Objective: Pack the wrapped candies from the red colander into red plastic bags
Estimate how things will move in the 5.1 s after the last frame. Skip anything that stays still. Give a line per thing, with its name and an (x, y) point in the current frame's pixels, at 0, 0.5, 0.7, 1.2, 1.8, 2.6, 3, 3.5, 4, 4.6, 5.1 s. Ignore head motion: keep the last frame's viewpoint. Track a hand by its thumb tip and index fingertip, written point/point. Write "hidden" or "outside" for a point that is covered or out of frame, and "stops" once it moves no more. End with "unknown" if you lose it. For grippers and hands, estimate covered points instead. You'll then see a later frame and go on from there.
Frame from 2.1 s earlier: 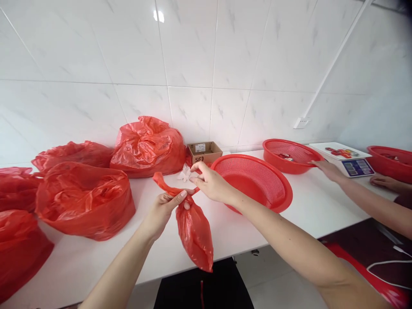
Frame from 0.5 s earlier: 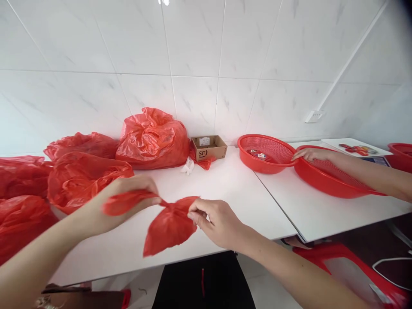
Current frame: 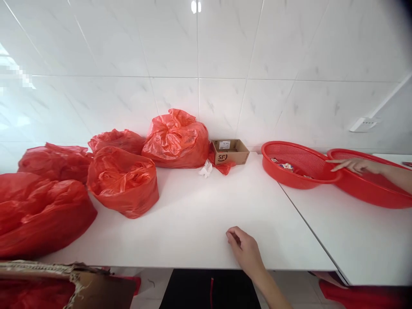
large red bag of plastic bags: (123, 182) (123, 182) (121, 187) (124, 162) (144, 185) (132, 213) (149, 201) (129, 181) stops
red plastic bag with handles: hidden hidden hidden hidden hidden hidden (96, 163) (140, 148) (233, 178) (241, 190) (204, 205)
crumpled red plastic bag: hidden hidden hidden hidden hidden hidden hidden hidden (212, 221) (182, 180) (182, 180)
right hand: (229, 232)/(228, 239) (229, 234)/(228, 240) (229, 234)/(228, 240) (229, 233)/(228, 240) (165, 190)/(173, 166) (151, 212)/(163, 176) (170, 202)/(170, 183) (189, 172)/(192, 165) (238, 181)/(237, 176) (245, 203)/(245, 189) (285, 206)/(278, 209)

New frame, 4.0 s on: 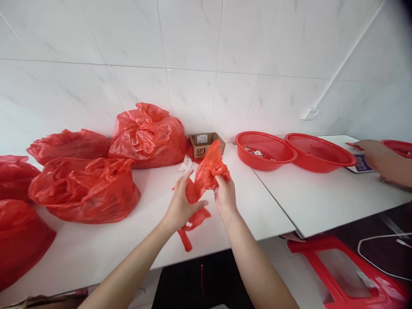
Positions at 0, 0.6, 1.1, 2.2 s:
red plastic bag with handles: (210, 170) (218, 181) (185, 201) (208, 203)
crumpled red plastic bag: (193, 215) (158, 180) stops
left hand: (206, 201)/(193, 173) (206, 186)/(199, 170) (169, 199)/(159, 208) (199, 205)/(197, 188)
right hand: (214, 172)/(213, 168) (222, 191)/(222, 179) (256, 188)/(251, 192) (212, 214)/(205, 210)

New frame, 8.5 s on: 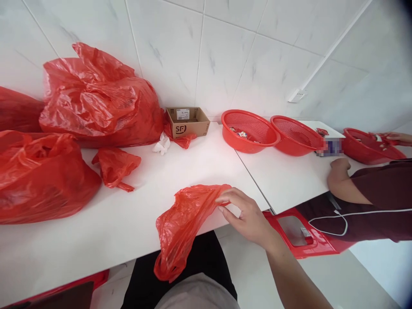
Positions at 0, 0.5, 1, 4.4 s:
red plastic bag with handles: (183, 223) (189, 196) (170, 194) (197, 189)
right hand: (226, 207)/(217, 203) (200, 205)/(186, 201) (198, 216)/(199, 219) unknown

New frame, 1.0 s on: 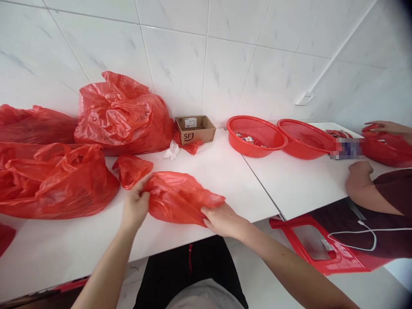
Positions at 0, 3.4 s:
red plastic bag with handles: (179, 198) (206, 194)

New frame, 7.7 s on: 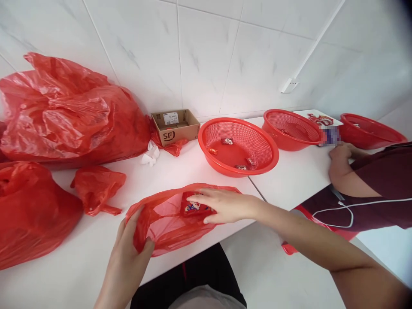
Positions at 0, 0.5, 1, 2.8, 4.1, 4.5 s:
red colander: (238, 147) (238, 147) (238, 147) (276, 133) (340, 156) (355, 145)
dark wrapped candy: (241, 167) (240, 164) (222, 156) (171, 232) stops
small orange-red wrapped candy: (213, 151) (213, 151) (213, 151) (223, 165) (167, 202) (167, 202)
left hand: (151, 231)/(144, 205) (152, 238)/(145, 218) (148, 232)/(147, 219) (227, 151)/(220, 145) unknown
right hand: (209, 216)/(187, 201) (245, 173)/(240, 170) (220, 156)/(221, 154) (232, 173)/(227, 164) (260, 154)/(256, 144) unknown

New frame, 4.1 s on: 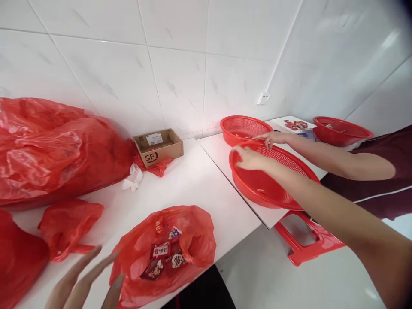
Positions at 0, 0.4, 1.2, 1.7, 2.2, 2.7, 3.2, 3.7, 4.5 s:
red plastic bag with handles: (165, 252) (165, 252) (161, 245) (113, 236) (105, 273) (127, 258) (142, 236) (149, 262) (156, 232)

